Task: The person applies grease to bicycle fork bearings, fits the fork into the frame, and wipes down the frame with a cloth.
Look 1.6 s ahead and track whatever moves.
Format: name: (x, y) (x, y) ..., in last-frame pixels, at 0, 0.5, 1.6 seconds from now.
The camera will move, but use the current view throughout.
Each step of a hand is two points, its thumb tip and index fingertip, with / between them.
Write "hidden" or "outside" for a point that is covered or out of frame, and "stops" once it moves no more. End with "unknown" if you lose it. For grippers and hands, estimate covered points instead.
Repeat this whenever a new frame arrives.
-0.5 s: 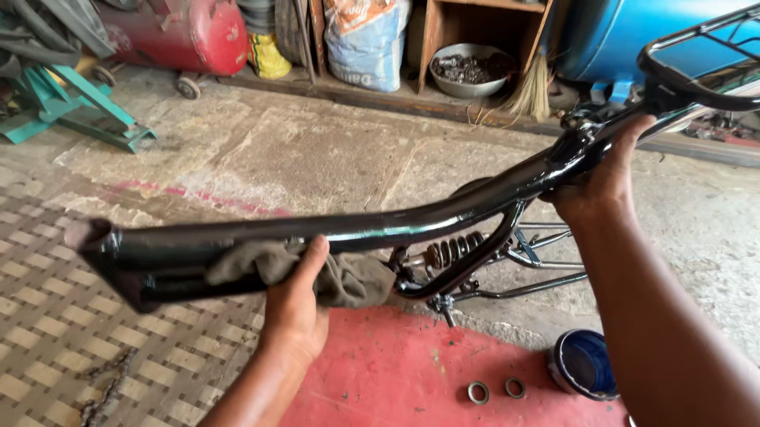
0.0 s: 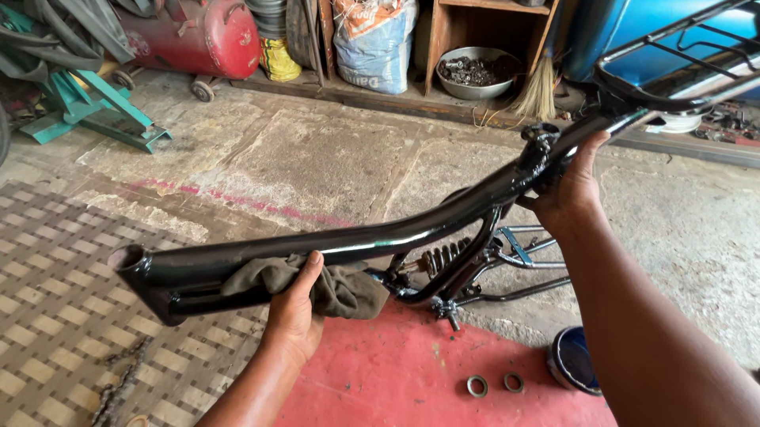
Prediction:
black bicycle frame: (425, 227) (418, 235) (421, 264)
olive-grey cloth: (321, 286) (322, 297) outside
metal bearing cup ring: (513, 383) (513, 383) (145, 293)
left hand: (316, 258)/(314, 246) (315, 262)/(312, 254) (129, 292)/(64, 269)
right hand: (607, 134)/(542, 140) (508, 271)/(508, 258) (247, 257)/(254, 195)

